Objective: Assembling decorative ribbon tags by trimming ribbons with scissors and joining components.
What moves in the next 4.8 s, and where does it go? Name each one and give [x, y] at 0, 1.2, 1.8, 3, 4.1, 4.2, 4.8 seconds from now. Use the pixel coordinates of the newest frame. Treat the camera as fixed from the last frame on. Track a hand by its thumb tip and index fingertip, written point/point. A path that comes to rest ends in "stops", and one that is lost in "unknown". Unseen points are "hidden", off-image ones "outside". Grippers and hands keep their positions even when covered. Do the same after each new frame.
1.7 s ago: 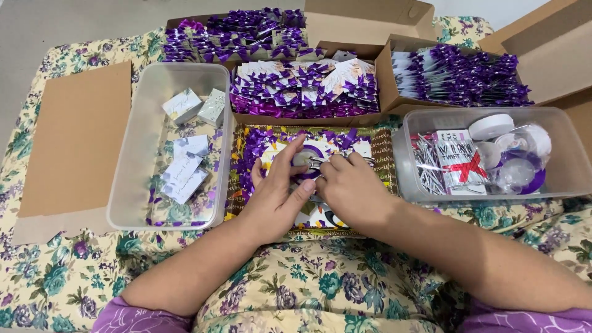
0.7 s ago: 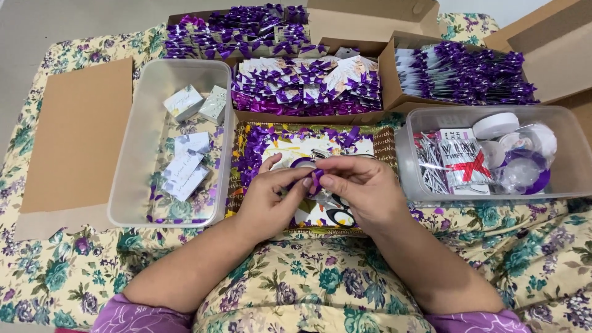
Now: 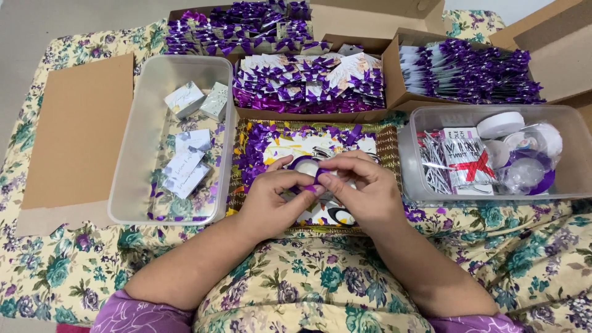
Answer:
short purple ribbon piece: [317, 180] [322, 183] [318, 187] [323, 185] [309, 176] [303, 169] [294, 158]
left hand: [319, 191]/[318, 188] [299, 165]/[319, 169] [317, 192]/[315, 158] [320, 195]/[322, 174] [310, 180]/[317, 171] [303, 174]/[308, 161] [297, 170]/[296, 149]
right hand: [319, 179]/[322, 165] [336, 171]/[332, 169] [328, 180]/[330, 172] [339, 170]/[332, 171] [356, 158]/[349, 150] [347, 185]/[340, 181] [356, 219]/[345, 202]

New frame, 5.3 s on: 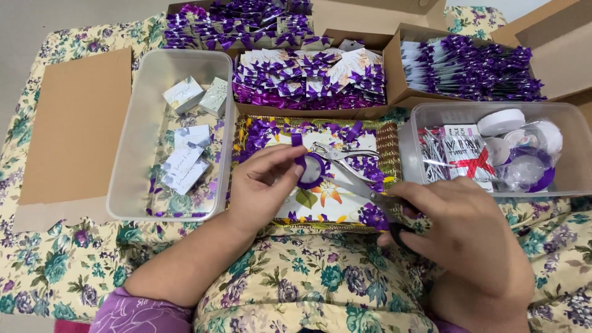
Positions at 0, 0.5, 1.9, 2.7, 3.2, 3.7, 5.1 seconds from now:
black-handled scissors: [377, 200] [359, 204] [345, 206] [331, 208] [333, 200] stops
short purple ribbon piece: [299, 154] [317, 169] [324, 175] [289, 134] [320, 149] [314, 180] [321, 185]
left hand: [300, 175]/[302, 152] [305, 196]/[319, 176] [310, 204]/[326, 184] [293, 167]/[292, 127] [317, 213]/[326, 142] [312, 179]/[312, 151] [317, 186]/[323, 177]
right hand: [400, 239]/[393, 191] [383, 242]/[364, 197] [374, 242]/[352, 205] [349, 221]/[344, 212] [339, 173]/[335, 167] [328, 191]/[325, 186] [330, 183]/[327, 183]

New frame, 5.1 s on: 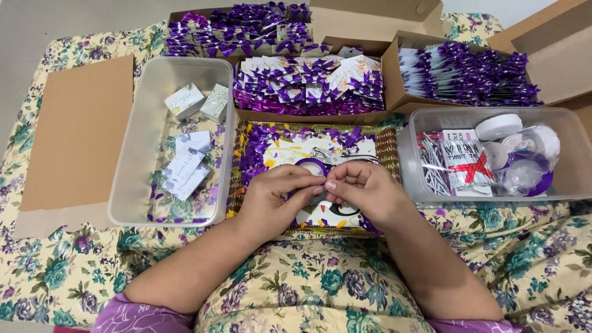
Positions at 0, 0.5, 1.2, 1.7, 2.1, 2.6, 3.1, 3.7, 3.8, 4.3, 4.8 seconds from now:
black-handled scissors: [337, 206] [337, 206] [327, 200] [346, 193] [340, 191] [338, 195] [338, 195] [351, 192] [341, 204] [333, 209] [333, 209]
short purple ribbon piece: [321, 188] [321, 185] [302, 170] [285, 155] [305, 174] [297, 184] [298, 184] [297, 164] [298, 165] [332, 194] [333, 192]
left hand: [317, 189]/[323, 180] [316, 186]/[320, 181] [306, 171]/[308, 170] [283, 160]/[288, 158] [310, 178]/[314, 177] [315, 187]/[319, 187] [314, 190]/[317, 190] [297, 168]/[295, 143] [290, 167]/[292, 153] [328, 203]/[328, 194] [322, 198]/[325, 193]
right hand: [330, 186]/[327, 186] [329, 186]/[324, 178] [342, 194]/[334, 192] [363, 210]/[352, 187] [346, 231]/[339, 181] [362, 232]/[340, 188] [357, 228]/[336, 186] [367, 219]/[356, 198] [358, 219]/[340, 204] [338, 195]/[333, 177] [345, 180]/[336, 181]

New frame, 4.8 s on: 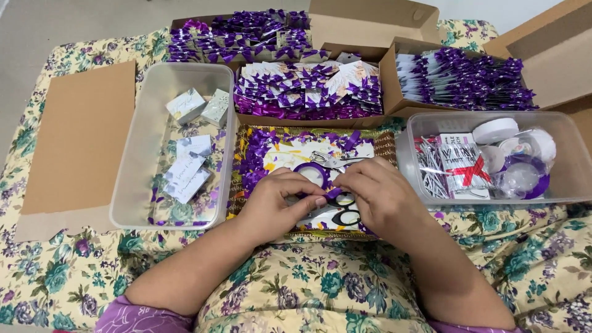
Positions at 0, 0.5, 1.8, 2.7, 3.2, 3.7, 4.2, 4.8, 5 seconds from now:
short purple ribbon piece: [332, 194] [333, 198] [315, 187] [318, 185] stops
left hand: [321, 200]/[323, 195] [322, 210]/[324, 202] [312, 195]/[308, 185] [316, 195]/[309, 177] [322, 196]/[316, 182] [317, 198]/[319, 182] [315, 193]/[306, 170] [318, 196]/[316, 177] [319, 200]/[319, 184]
right hand: [343, 182]/[334, 182] [349, 190]/[341, 189] [326, 193]/[329, 177] [331, 191]/[334, 169] [331, 194]/[334, 171] [334, 193]/[334, 165] [332, 190]/[337, 164] [329, 194]/[331, 168] [331, 197]/[328, 169]

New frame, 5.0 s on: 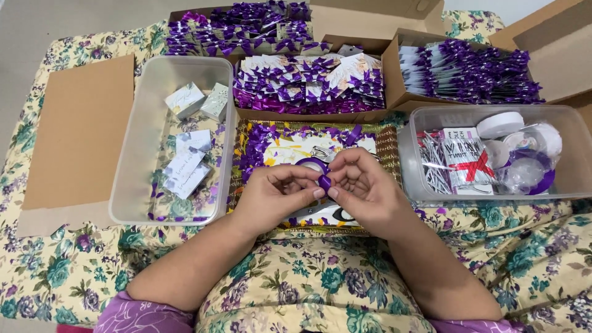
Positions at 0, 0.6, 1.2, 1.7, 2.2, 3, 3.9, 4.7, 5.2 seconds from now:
right hand: [332, 193]/[330, 166] [334, 191]/[335, 170] [332, 187]/[336, 174] [329, 186]/[327, 179] [332, 185]/[333, 174] [329, 183]/[337, 171] [332, 183]/[339, 171] [444, 133]/[441, 122] [449, 167]/[447, 162]

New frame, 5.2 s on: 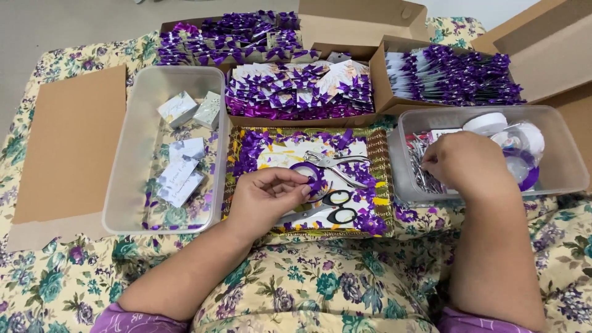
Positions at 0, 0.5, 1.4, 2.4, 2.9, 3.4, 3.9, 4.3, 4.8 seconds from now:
silver twist tie: hidden [347, 159] [314, 176] [317, 198] [319, 201] [315, 199] [317, 195] [316, 194] [311, 188]
right hand: [433, 168]/[431, 162] [366, 175]/[360, 167] [317, 199]/[312, 175] [323, 194]/[320, 184] [323, 193]/[320, 183] [316, 205]/[314, 185] [321, 204]/[317, 185] [320, 202]/[316, 186] [320, 202]/[320, 192]

